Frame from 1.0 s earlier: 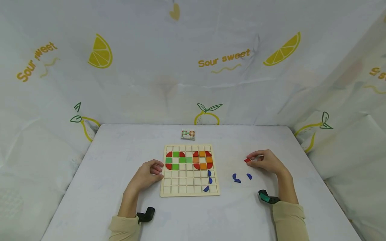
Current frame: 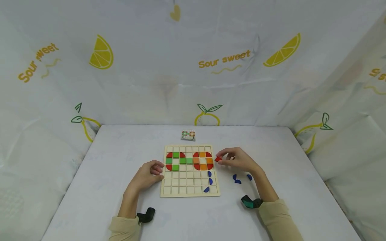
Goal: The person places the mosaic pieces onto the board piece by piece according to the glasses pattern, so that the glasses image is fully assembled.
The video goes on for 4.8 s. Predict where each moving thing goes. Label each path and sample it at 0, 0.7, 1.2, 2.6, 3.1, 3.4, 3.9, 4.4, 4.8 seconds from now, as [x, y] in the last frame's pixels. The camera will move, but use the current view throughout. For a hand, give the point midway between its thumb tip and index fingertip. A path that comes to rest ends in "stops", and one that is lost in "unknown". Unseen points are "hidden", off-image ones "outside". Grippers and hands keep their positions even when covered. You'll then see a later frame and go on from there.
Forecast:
red quarter-circle mosaic piece: [218, 159] [187, 167] [182, 167] stops
right hand: [222, 161] [190, 168] [186, 168] [210, 165] [228, 171] [235, 176] stops

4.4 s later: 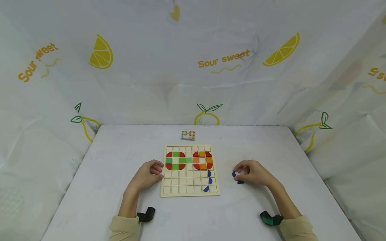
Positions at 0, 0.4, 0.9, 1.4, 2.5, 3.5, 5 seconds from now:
blue semicircle mosaic piece: [234, 174] [231, 173] [212, 168] [184, 170] [169, 174] stops
right hand: [240, 176] [237, 175] [217, 171] [189, 173] [171, 178] [190, 174] [243, 184]

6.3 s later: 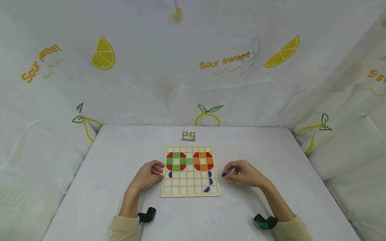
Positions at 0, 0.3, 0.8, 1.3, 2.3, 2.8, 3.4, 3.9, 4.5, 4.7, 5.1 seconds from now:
blue semicircle mosaic piece: [224, 175] [210, 175] [186, 175] [170, 180] stops
right hand: [228, 178] [215, 177] [189, 177] [174, 181] [173, 182] [173, 182] [172, 183] [173, 183] [180, 180] [188, 179] [207, 174]

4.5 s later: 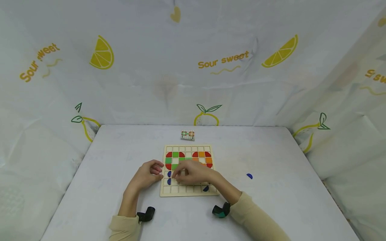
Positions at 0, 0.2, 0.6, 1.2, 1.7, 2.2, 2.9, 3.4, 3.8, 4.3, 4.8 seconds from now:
blue semicircle mosaic piece: [250, 175] [250, 175] [250, 175] [249, 175] [249, 175] [249, 175] [244, 175] [224, 171] [207, 169] [180, 181] hidden
right hand: [179, 180] [187, 178] [206, 173] [238, 173] [253, 176] [255, 178] [249, 177] [228, 173] [209, 171] [184, 182] unknown

